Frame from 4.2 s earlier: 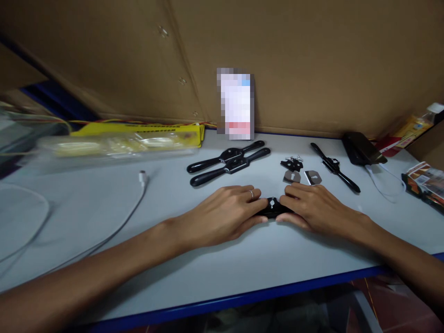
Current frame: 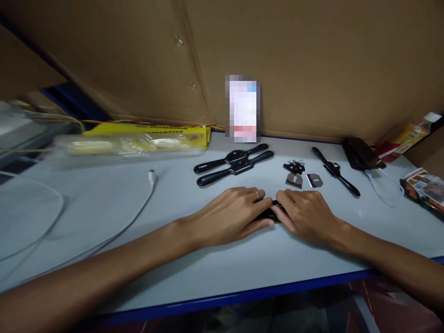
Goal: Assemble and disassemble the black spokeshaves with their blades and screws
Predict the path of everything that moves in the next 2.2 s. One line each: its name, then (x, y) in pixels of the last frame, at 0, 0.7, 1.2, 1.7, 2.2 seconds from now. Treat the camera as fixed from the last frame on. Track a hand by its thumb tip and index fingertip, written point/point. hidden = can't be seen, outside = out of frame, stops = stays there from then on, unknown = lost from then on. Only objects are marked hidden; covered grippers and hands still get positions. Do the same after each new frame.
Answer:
black spokeshave: (275, 212) (286, 208) (281, 213) (324, 220) (327, 181)
slotted steel blade: (315, 180) (310, 179) (298, 179) stops
left hand: (275, 220)/(261, 214) (267, 214)/(260, 216) (267, 206)/(264, 204) (244, 176)/(246, 168) (240, 174)/(244, 162)
right hand: (274, 205)/(278, 206) (304, 171)/(310, 170) (278, 220)/(279, 207) (323, 226)/(317, 219) (322, 176)/(323, 176)

